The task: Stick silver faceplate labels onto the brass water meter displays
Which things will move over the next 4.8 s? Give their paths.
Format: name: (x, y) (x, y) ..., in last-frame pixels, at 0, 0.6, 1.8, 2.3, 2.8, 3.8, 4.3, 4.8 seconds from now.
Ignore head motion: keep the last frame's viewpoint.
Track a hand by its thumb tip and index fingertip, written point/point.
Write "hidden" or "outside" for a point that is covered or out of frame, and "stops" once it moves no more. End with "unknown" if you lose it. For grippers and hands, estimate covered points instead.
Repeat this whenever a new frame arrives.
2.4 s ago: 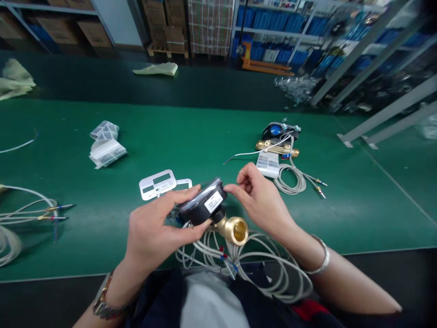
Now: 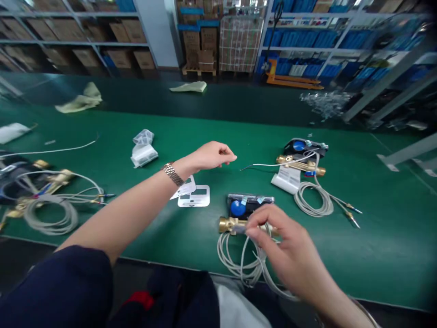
silver faceplate label: (195, 196) (195, 196) (204, 201) (192, 214) (179, 247) (202, 214) (172, 252) (187, 225)
white faceplate backing paper: hidden hidden hidden hidden hidden (181, 259) (135, 301) (159, 266)
small silver sticker: (240, 229) (188, 247) stops
left hand: (236, 158)/(233, 161) (157, 208)/(157, 201) (177, 222)/(175, 206) (164, 234)/(167, 220) (168, 230)/(172, 225) (160, 287)/(156, 298) (145, 264)/(142, 275) (170, 251)/(166, 236)
right hand: (249, 226)/(250, 235) (193, 242)/(193, 236) (212, 208)/(211, 195) (193, 210)/(199, 216) (180, 238)/(170, 237) (207, 196)/(214, 205) (165, 294)/(158, 278) (203, 227)/(206, 230)

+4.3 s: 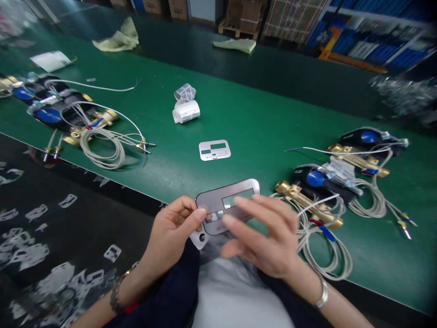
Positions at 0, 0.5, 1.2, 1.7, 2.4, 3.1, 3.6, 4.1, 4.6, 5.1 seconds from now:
silver faceplate label: (227, 206) (232, 187) (231, 193) (236, 203) stops
white faceplate backing paper: (199, 237) (204, 216) hidden hidden hidden hidden hidden hidden hidden hidden
left hand: (209, 208)/(199, 218) (215, 206)/(210, 193) (203, 201)/(203, 195) (224, 196)/(216, 198) stops
right hand: (226, 239)/(227, 223) (254, 192)/(255, 196) (253, 199)/(253, 207) (252, 206)/(261, 219) stops

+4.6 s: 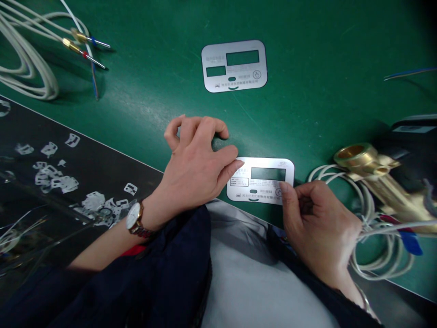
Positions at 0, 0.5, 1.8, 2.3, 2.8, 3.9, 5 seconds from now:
brass water meter with black housing and cables: (408, 167) (408, 167) (408, 167) (408, 167) (410, 157) (369, 169) (371, 161)
silver faceplate label: (260, 180) (260, 180) (258, 172) hidden hidden outside outside
small silver sticker: (239, 181) (239, 181) hidden hidden hidden outside (374, 147)
left hand: (240, 166)/(226, 162) (240, 164)/(226, 161) (238, 207)/(232, 180) (307, 190)/(333, 159) (432, 172)/outside unknown
right hand: (283, 187)/(293, 204) (283, 186)/(293, 202) (282, 160)/(288, 182) unknown

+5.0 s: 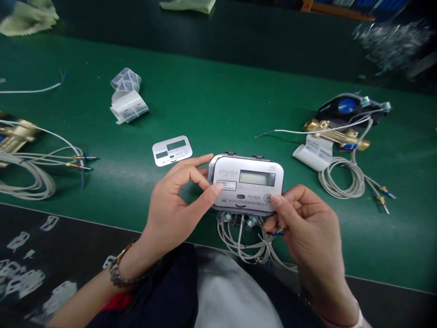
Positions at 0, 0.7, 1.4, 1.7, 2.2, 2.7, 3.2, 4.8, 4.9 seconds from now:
brass water meter with black housing and cables: (244, 189) (243, 188) (243, 188) (244, 190) (245, 189) (241, 193) (239, 200) (49, 190) (17, 184)
silver faceplate label: (248, 184) (245, 184) (245, 184) (245, 186) (245, 185) (243, 188) (240, 195) outside outside
small silver sticker: (227, 186) (225, 185) (225, 187) (225, 187) (225, 186) (223, 189) (221, 195) hidden hidden
left hand: (219, 188)/(211, 194) (217, 187)/(209, 192) (219, 190)/(209, 193) (217, 190)/(207, 194) (217, 189)/(206, 194) (228, 203)/(205, 158) (219, 204)/(211, 161) outside outside
right hand: (271, 195)/(280, 209) (267, 195)/(278, 210) (266, 198)/(278, 209) (266, 201)/(276, 211) (265, 200)/(277, 211) (263, 202)/(275, 215) (264, 201)/(274, 222) (246, 200)/(242, 193) (245, 201)/(241, 198)

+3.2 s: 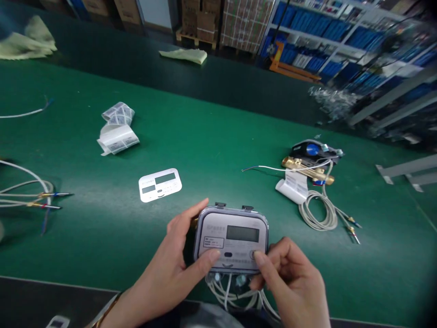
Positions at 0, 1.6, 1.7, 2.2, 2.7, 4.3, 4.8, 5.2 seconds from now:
brass water meter with black housing and cables: (231, 243) (31, 221) outside hidden hidden outside stops
silver faceplate label: (232, 241) outside outside hidden hidden hidden hidden hidden
curled white strip of stickers: (292, 187) (292, 187) (292, 187) (292, 187) (292, 187) (313, 206) (259, 186) hidden
left hand: (211, 252)/(203, 204) outside outside unknown
right hand: (256, 249)/(267, 272) (238, 245)/(233, 232) (237, 246)/(232, 237) (341, 195)/(333, 189) (316, 182)/(310, 193) (351, 204)/(355, 197) unknown

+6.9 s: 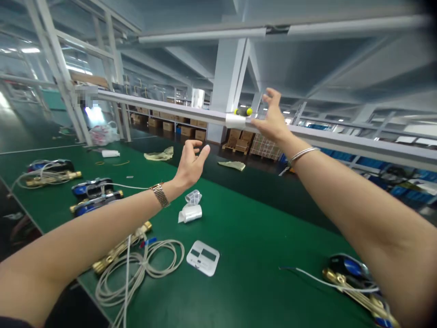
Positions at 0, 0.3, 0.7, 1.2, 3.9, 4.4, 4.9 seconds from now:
silver faceplate label: (203, 258) (203, 258) (207, 259) (203, 306) (208, 300) stops
long curled strip of stickers: (191, 210) (191, 210) (191, 210) (191, 210) hidden (228, 261) (232, 263)
left hand: (207, 148)/(201, 145) (204, 194)/(198, 187) (206, 281)/(207, 246) outside/(204, 302) unknown
right hand: (252, 121)/(266, 91) (264, 129)/(281, 97) (220, 258)/(217, 244) (275, 259)/(273, 246) outside (253, 308)/(252, 290) (249, 272)/(244, 266)

